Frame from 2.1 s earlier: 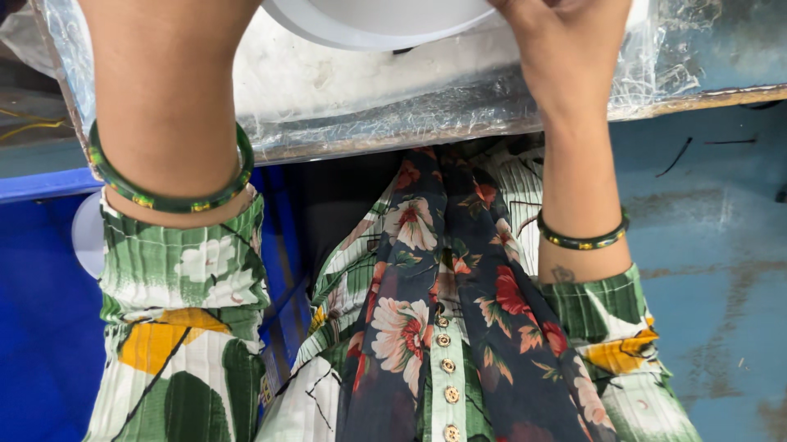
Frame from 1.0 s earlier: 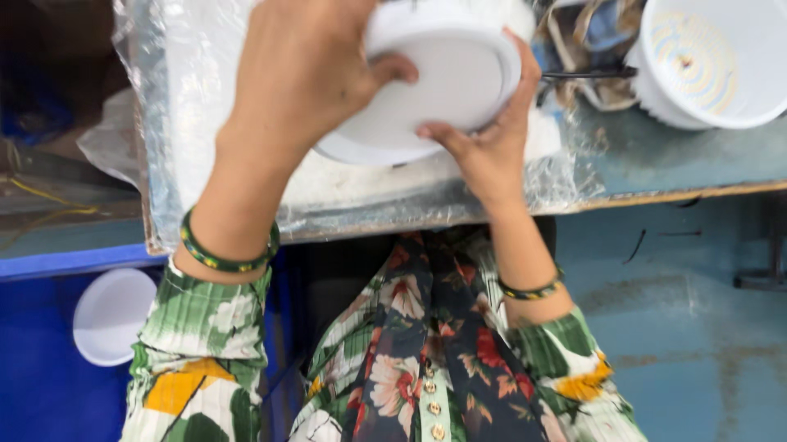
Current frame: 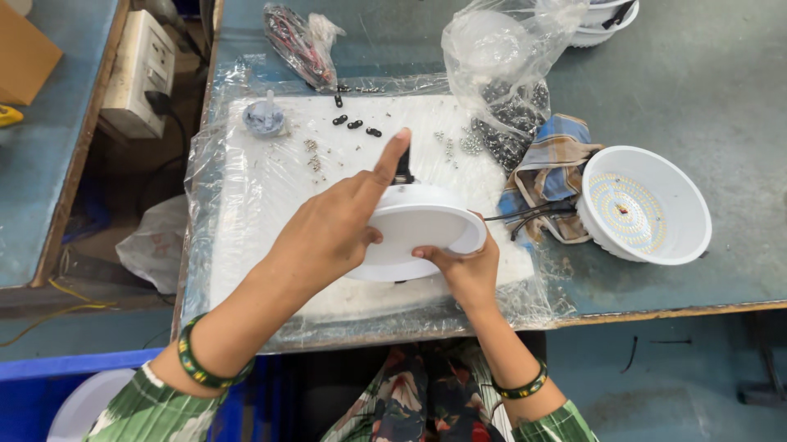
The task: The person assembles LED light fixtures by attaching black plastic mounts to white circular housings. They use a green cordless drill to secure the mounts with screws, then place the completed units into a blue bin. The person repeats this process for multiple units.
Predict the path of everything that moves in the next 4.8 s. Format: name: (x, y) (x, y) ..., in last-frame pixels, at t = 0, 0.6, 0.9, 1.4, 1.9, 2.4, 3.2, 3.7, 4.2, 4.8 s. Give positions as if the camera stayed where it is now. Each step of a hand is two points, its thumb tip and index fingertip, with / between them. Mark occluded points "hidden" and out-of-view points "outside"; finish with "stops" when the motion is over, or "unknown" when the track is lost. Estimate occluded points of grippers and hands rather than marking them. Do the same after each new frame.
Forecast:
white round LED fixture with black clips and cable: (412, 233) (395, 197) (401, 207) (415, 210) (421, 210) (433, 230) (436, 281) (428, 276) (424, 253) (460, 241)
green electric screwdriver: hidden hidden hidden hidden hidden hidden hidden outside outside (654, 82)
left hand: (370, 239)/(398, 134) (370, 224)/(332, 161) (365, 235)/(347, 201) (375, 231)/(355, 198) (398, 222)/(380, 155) (404, 228)/(416, 170) (388, 267)/(428, 206) (367, 281)/(403, 203) (375, 257)/(392, 178) (410, 254)/(433, 168)
right hand: (412, 250)/(441, 219) (411, 226)/(431, 194) (418, 232)/(434, 202) (429, 226)/(441, 195) (434, 220)/(447, 196) (449, 250)/(477, 189) (441, 216)/(437, 228) outside outside outside/(668, 4)

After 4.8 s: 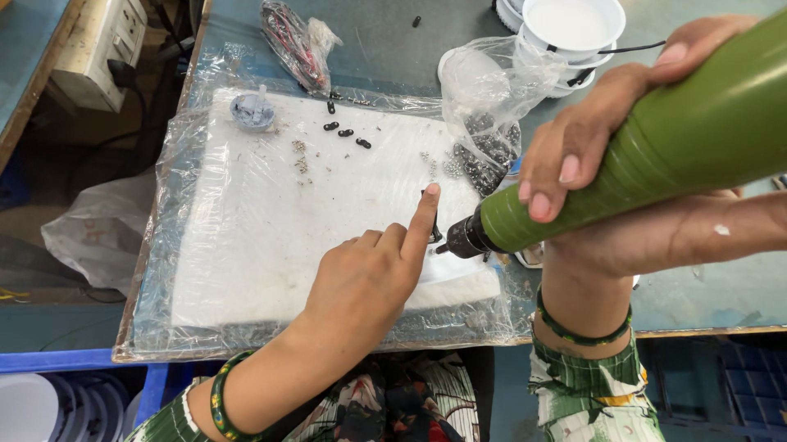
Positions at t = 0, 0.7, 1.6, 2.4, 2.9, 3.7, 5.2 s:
white round LED fixture with black clips and cable: (440, 259) (437, 261) (389, 233) (387, 252) (355, 210) (416, 258) (443, 283)
green electric screwdriver: (639, 150) (624, 175) (548, 106) hidden hidden (504, 43) (504, 43)
left hand: (390, 267)/(424, 188) (392, 264)/(428, 183) (387, 226)/(389, 160) (365, 221)/(357, 175) (290, 209)/(262, 190) (387, 300)/(386, 227) (409, 283)/(450, 227)
right hand: outside/(651, 92) outside/(643, 110) (591, 54)/(563, 39) (417, 217)/(415, 194) (448, 275)/(476, 233) (442, 254)/(437, 214) (446, 298)/(466, 254)

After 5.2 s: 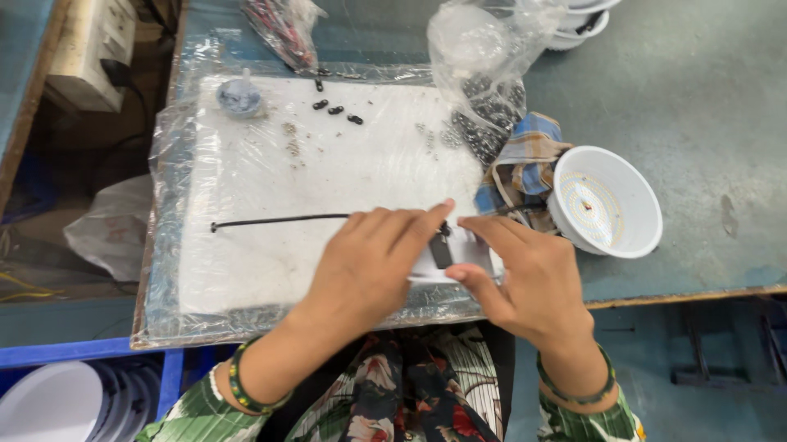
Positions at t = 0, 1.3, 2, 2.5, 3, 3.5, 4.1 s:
white round LED fixture with black clips and cable: (440, 255) (428, 279) (446, 281) (451, 278) (454, 270) (432, 268) (402, 251)
left hand: (407, 258)/(443, 196) (372, 301)/(402, 221) (411, 281)/(454, 233) (421, 277)/(467, 227) (428, 269)/(470, 210) (385, 273)/(426, 203) (377, 264)/(395, 172)
right hand: (444, 270)/(464, 224) (449, 179)/(449, 170) (437, 156)/(437, 152) (495, 219)/(490, 221) (461, 277)/(465, 263) (435, 266)/(441, 252) (418, 258)/(421, 242)

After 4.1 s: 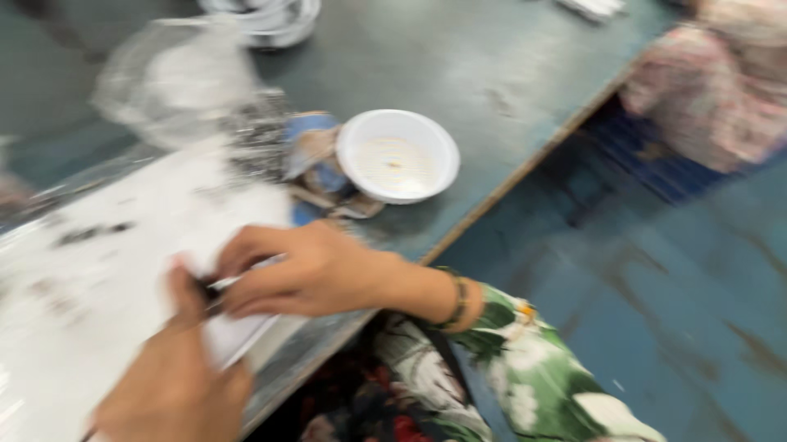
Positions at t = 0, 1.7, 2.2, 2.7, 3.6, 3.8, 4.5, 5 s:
white round LED fixture with black clips and cable: (236, 322) hidden (270, 263) stops
green electric screwdriver: hidden hidden (93, 0) (35, 47) (63, 70) (63, 60) (74, 55) (105, 66)
left hand: (235, 344)/(177, 256) (263, 237)/(186, 168) (254, 287)/(202, 201) (252, 283)/(204, 203) (252, 280)/(207, 201) (251, 282)/(207, 201) (251, 284)/(203, 200) (244, 283)/(194, 202)

